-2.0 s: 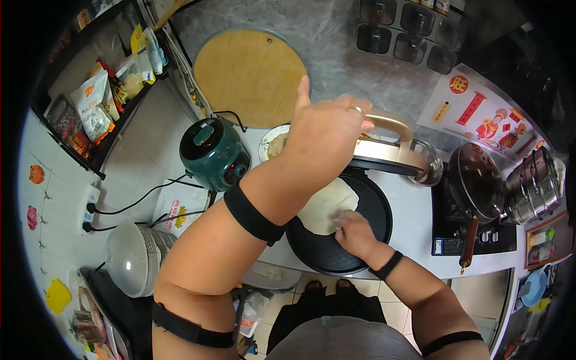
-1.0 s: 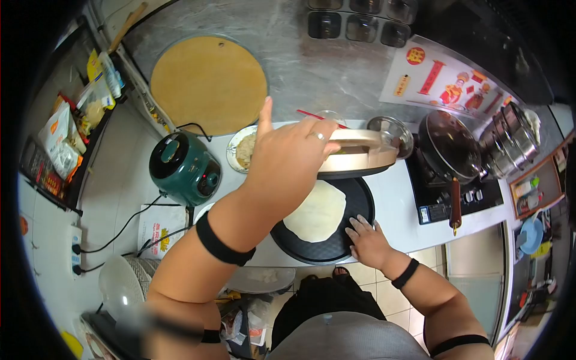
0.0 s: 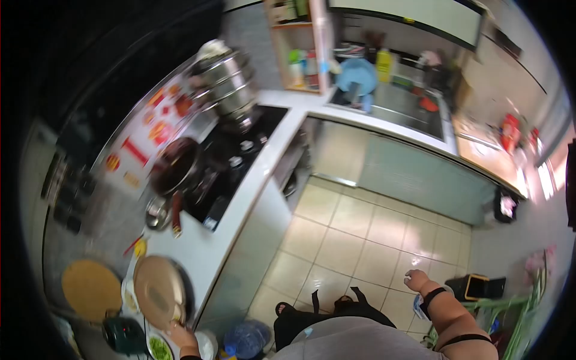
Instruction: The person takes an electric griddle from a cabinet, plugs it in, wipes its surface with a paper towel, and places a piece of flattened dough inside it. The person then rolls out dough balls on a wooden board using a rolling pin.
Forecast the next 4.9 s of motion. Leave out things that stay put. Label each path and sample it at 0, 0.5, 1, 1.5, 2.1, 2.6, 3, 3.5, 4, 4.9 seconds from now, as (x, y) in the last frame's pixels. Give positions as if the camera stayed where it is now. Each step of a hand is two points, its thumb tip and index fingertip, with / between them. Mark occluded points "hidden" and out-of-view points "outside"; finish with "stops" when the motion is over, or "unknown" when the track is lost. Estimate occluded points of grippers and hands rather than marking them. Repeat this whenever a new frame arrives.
steel rolling pin: hidden (480, 139) (480, 139) (488, 141) (494, 152) (486, 156) (485, 146) (486, 152) (488, 150) (502, 173)
left hand: (183, 325)/(181, 322) (294, 232)/(294, 236) (445, 145)/(446, 144) (477, 134)/(476, 132) (481, 139)/(479, 138) (476, 143)/(475, 138) (477, 135)/(476, 124) (479, 148)/(477, 138) (482, 142)/(481, 139) (488, 158)/(486, 159)
right hand: (405, 280)/(407, 276) (451, 279)/(449, 284) (490, 239)/(490, 239) (497, 145)/(496, 142) (501, 155)/(500, 152) (496, 162)/(495, 159) (492, 145)/(494, 139) (495, 157)/(496, 150) (495, 155)/(495, 151) (507, 177)/(508, 173)

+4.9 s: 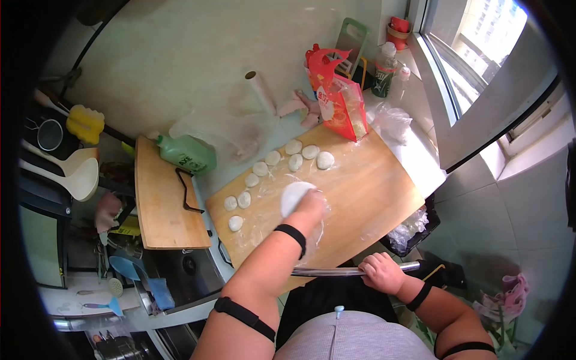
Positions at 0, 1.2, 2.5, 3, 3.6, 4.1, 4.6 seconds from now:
steel rolling pin: (351, 271) (334, 274) (281, 221) (278, 210) (293, 206) (298, 219) (296, 219)
round flattened dough piece: (298, 199) (256, 252) (293, 227) (293, 227) (293, 227) (296, 224) (302, 227)
left hand: (320, 202)/(321, 201) (248, 260)/(244, 255) (265, 222)/(246, 204) (263, 208)/(244, 187) (264, 210)/(244, 194) (294, 257)/(289, 247) (283, 232)/(266, 210)
right hand: (366, 278)/(363, 269) (365, 275)/(360, 266) (305, 209)/(307, 183) (306, 189)/(308, 163) (309, 191)/(307, 164) (328, 221)/(322, 214) (319, 220)/(315, 199)

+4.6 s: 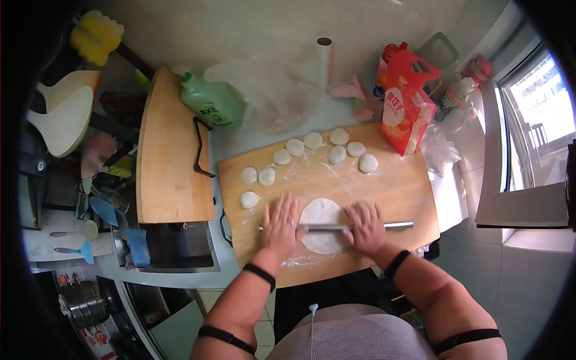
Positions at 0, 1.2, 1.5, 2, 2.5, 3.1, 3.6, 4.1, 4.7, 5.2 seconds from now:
steel rolling pin: (337, 228) (341, 226) (341, 214) (342, 230) (341, 225) (340, 240) (341, 243) (341, 205) (343, 211) (316, 224)
round flattened dough piece: (324, 226) (324, 226) (325, 225) (326, 217) (322, 217) (325, 226) (326, 227) (325, 201) (347, 208) (332, 215)
left hand: (305, 228)/(295, 200) (303, 234)/(294, 209) (319, 261)/(317, 258) (317, 232)/(313, 226) (334, 251)/(327, 227) (338, 263)/(334, 236) (339, 264)/(333, 237) (282, 270)/(259, 244) (332, 231)/(332, 223) (305, 230)/(328, 229)
right hand: (348, 227)/(352, 205) (355, 230)/(359, 202) (366, 220)/(357, 208) (368, 232)/(358, 221) (333, 252)/(334, 224) (338, 266)/(337, 237) (340, 268)/(338, 236) (351, 213)/(342, 197) (361, 254)/(351, 242) (353, 277)/(350, 255)

